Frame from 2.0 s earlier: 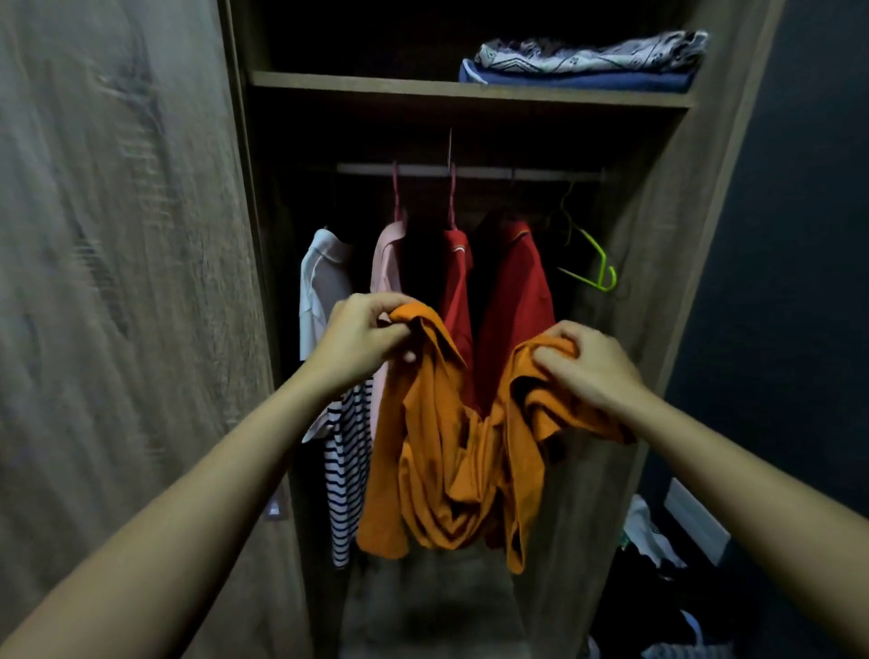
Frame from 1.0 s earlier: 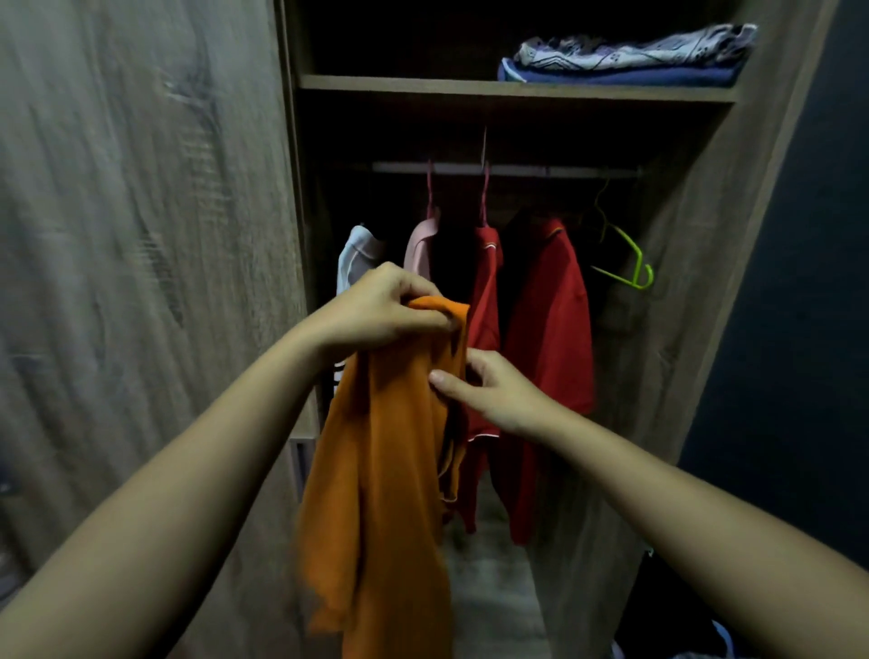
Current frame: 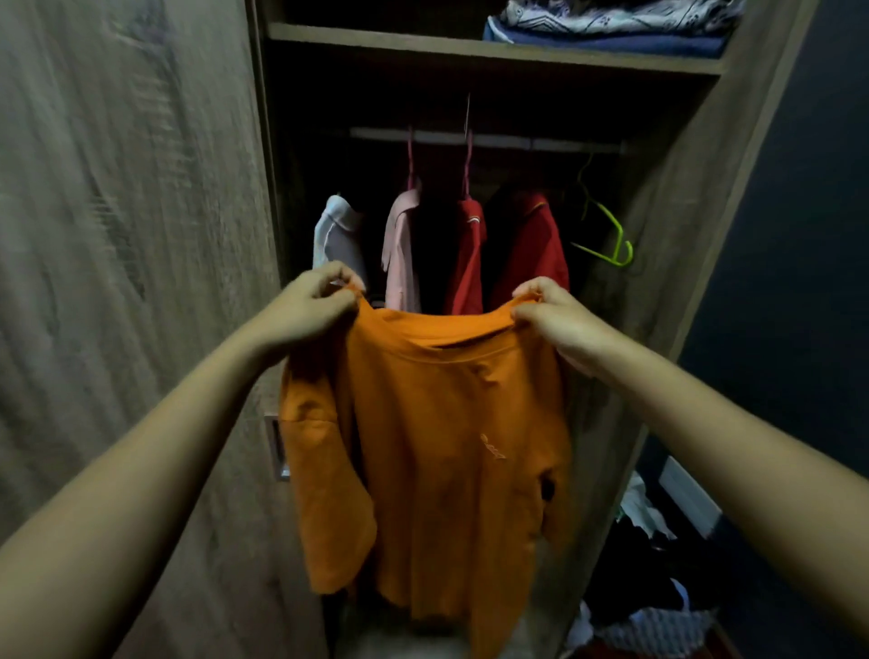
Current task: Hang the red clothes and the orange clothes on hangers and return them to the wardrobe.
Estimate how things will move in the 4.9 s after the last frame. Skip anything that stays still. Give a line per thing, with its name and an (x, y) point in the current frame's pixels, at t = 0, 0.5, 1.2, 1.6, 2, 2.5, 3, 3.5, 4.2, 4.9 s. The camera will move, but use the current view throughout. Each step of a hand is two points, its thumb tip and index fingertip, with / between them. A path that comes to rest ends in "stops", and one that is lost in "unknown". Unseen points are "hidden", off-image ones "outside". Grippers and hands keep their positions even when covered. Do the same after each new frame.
orange T-shirt: (434, 462) (508, 440) (643, 393) (628, 389) (625, 395) (604, 411) (575, 446) (559, 467) (541, 493) (469, 514)
lime green plastic hanger: (600, 228) (600, 228) (600, 228) (600, 216) (606, 186) (503, 242) (456, 306) (501, 306) (532, 334) (483, 366)
left hand: (359, 296)/(367, 289) (431, 286)/(438, 278) (611, 225)/(613, 219) (625, 210)/(606, 224) (634, 183)/(626, 185) (459, 284)/(462, 252) (376, 312)/(394, 301) (412, 308)/(423, 292) (396, 441)/(391, 439) (386, 373)/(388, 338)
right hand: (511, 308)/(506, 295) (619, 322)/(590, 330) (658, 288)/(643, 263) (652, 294)/(634, 259) (651, 294)/(636, 255) (632, 303)/(621, 259) (618, 308)/(609, 262) (544, 274)/(540, 261) (584, 298)/(564, 283) (543, 342)/(530, 321)

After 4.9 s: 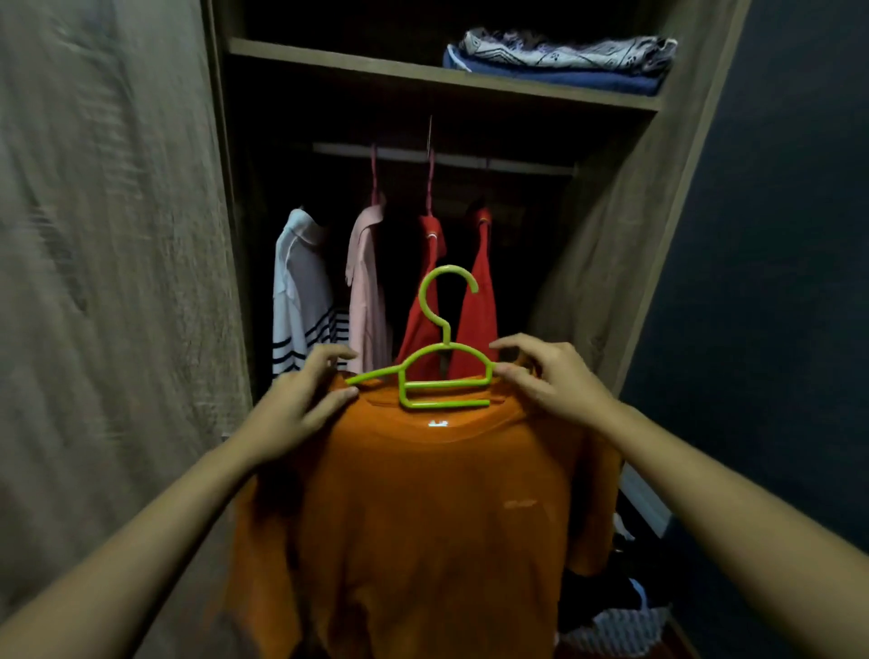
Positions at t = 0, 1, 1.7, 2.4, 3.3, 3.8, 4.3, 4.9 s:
orange T-shirt: (434, 530) (401, 500) (520, 402) (555, 347) (537, 346) (531, 359) stops
lime green plastic hanger: (447, 382) (427, 339) (559, 277) (553, 213) (539, 219) (539, 219) hidden hidden
wooden sliding wardrobe door: (109, 306) (109, 306) (109, 306) (109, 306) (109, 306) (109, 306) (109, 306) (36, 350)
left hand: (350, 391)/(352, 357) (318, 351)/(329, 342) (523, 298)/(513, 296) (492, 243)/(483, 232) (484, 266)/(469, 244) (478, 292)/(463, 275) (331, 355)/(327, 326) (201, 388)/(211, 354)
right hand: (503, 358)/(491, 337) (524, 338)/(514, 363) (545, 288)/(536, 285) (544, 233)/(541, 222) (544, 263)/(563, 232) (528, 302)/(550, 271) (329, 451)/(332, 416) (237, 529)/(233, 510)

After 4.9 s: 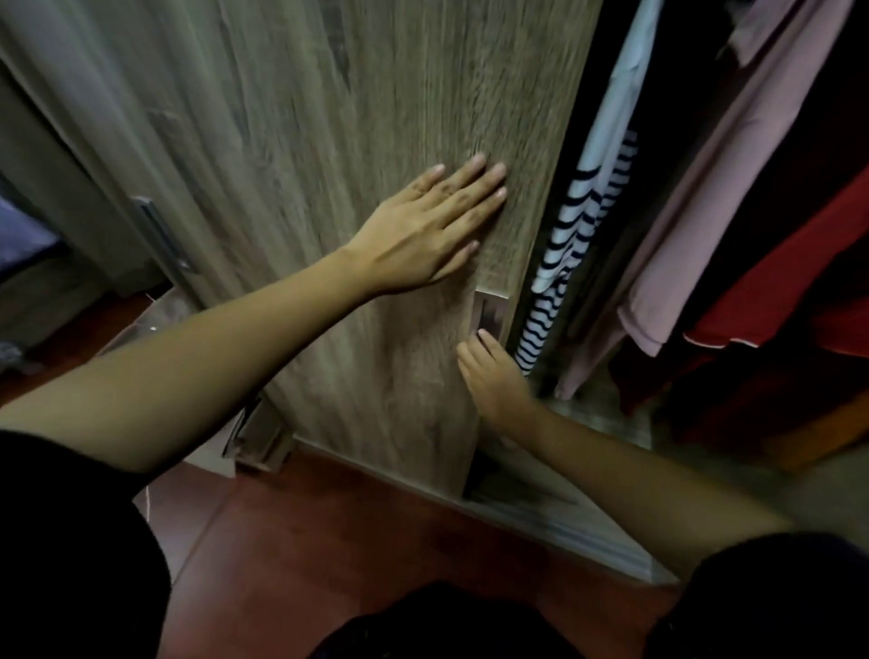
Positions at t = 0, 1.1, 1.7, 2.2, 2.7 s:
wooden sliding wardrobe door: (346, 149) (666, 123) outside outside outside
left hand: (474, 229)/(495, 177) (737, 289)/(812, 250) outside outside outside
right hand: (470, 390)/(465, 366) (679, 436)/(658, 396) outside outside outside

